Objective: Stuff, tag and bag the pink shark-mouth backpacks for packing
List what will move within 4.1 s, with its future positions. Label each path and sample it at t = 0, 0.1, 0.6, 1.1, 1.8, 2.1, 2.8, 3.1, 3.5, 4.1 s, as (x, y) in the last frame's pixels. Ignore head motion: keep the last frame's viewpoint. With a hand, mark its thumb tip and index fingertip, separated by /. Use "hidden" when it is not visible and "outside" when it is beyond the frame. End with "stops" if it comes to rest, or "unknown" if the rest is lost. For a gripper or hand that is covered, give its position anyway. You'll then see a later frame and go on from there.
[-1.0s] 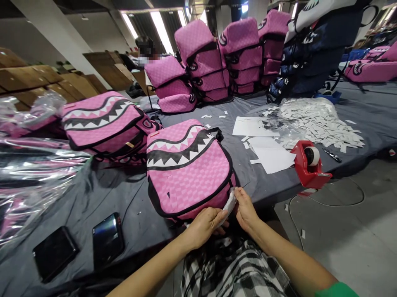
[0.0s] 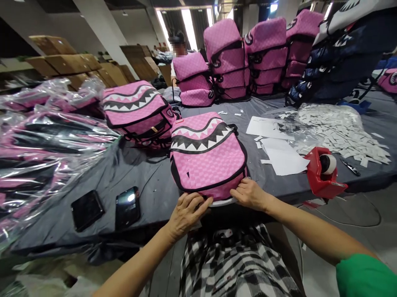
white paper handle wrap: (222, 202) (223, 202) (238, 194) (246, 183) stops
left hand: (207, 207)/(212, 199) (220, 209)/(220, 190) (249, 186)/(245, 204) (244, 194)/(243, 192) (245, 197)/(244, 195) (250, 210)/(245, 198) (243, 194)/(243, 194) (241, 195)/(243, 188) (238, 195)/(242, 187) (238, 191)/(237, 191)
right hand: (234, 194)/(234, 196) (234, 193)/(232, 193) (243, 189)/(237, 185) (351, 182)/(345, 189) (328, 190)/(332, 203) (258, 199)/(257, 205) (239, 194)/(238, 195) (245, 194)/(243, 200) (249, 193)/(249, 197) (261, 202)/(249, 197)

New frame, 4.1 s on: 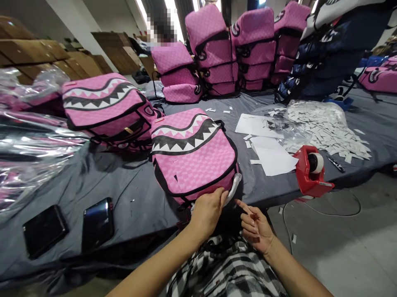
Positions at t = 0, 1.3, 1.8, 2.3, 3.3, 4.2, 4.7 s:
pink shark-mouth backpack: (194, 158) (206, 165) (165, 161) (176, 181) (179, 159) stops
white paper handle wrap: (233, 189) (259, 186) (186, 217) (182, 211) stops
translucent white paper sheet: (274, 156) (274, 156) (274, 156) (274, 156) (274, 156) (269, 153) (263, 154)
left hand: (225, 197)/(225, 196) (251, 213)/(251, 210) (195, 218)/(201, 203) unknown
right hand: (250, 208)/(238, 202) (250, 187)/(244, 190) (174, 250)/(146, 258) (230, 187)/(228, 187) (245, 192)/(239, 194) (275, 159)/(276, 163) (263, 160)/(267, 166)

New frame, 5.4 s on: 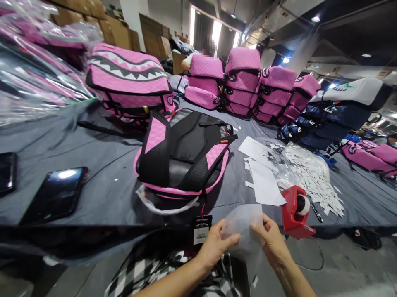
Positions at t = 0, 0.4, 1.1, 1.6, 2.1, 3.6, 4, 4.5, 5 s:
translucent white paper sheet: (245, 233) (249, 247) (205, 234) (198, 236) (198, 239) (205, 236) (206, 238) (198, 245) (188, 251)
left hand: (242, 232)/(240, 225) (205, 221)/(202, 208) (202, 218)/(201, 226) (197, 226)/(192, 225) (193, 207)/(192, 208) (197, 204)/(192, 206) (194, 209)/(194, 213) (192, 220)/(191, 213) (196, 208)/(200, 201)
right hand: (250, 222)/(247, 214) (249, 229)/(247, 227) (207, 208)/(213, 217) (198, 208)/(204, 209) (201, 201)/(205, 206) (198, 205)/(199, 201) (198, 207)/(195, 213) (198, 208)/(196, 211) (199, 204)/(202, 208)

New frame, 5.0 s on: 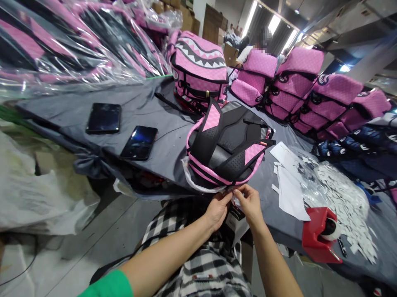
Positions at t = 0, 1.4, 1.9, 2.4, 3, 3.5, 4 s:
left hand: (234, 191)/(234, 187) (241, 199)/(231, 199) (239, 199)/(234, 194) (233, 195)/(232, 191) (233, 192)/(228, 188) (233, 200)/(231, 195) (198, 144)/(193, 149)
right hand: (234, 189)/(235, 193) (301, 230)/(297, 243) (236, 195)/(236, 201) (239, 195)/(237, 198) (236, 199)/(233, 196) (234, 196)/(239, 207) (274, 215)/(270, 214)

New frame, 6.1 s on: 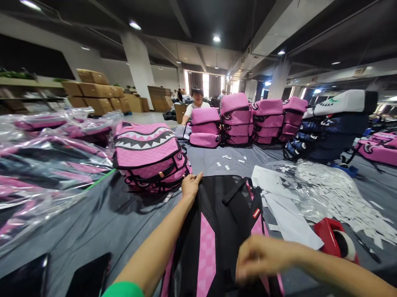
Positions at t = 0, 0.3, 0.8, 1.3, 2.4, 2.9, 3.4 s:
pink shark-mouth backpack: (220, 235) (218, 237) (224, 218) (215, 210) (219, 211) (224, 223) (223, 230)
left hand: (205, 172)/(199, 181) (205, 181)/(201, 176) (255, 196)/(257, 191) unknown
right hand: (237, 271)/(243, 275) (255, 182)/(258, 188) (255, 185)/(260, 186) (251, 195)/(257, 195) (258, 182)/(263, 184) (231, 173)/(234, 169) (225, 183)/(226, 175)

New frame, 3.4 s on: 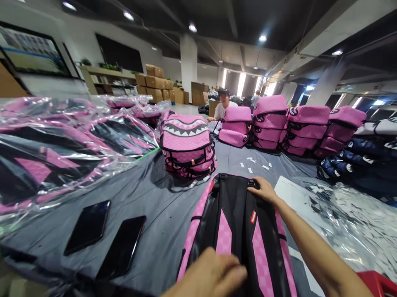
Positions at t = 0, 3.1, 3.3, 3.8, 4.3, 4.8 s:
pink shark-mouth backpack: (239, 235) (229, 208) (231, 215) (233, 218) (234, 227) (231, 214)
right hand: (249, 188)/(251, 180) (236, 172)/(230, 174) (253, 179)/(251, 174) (242, 190)/(244, 180) (245, 202)/(241, 199) (242, 193)/(241, 190)

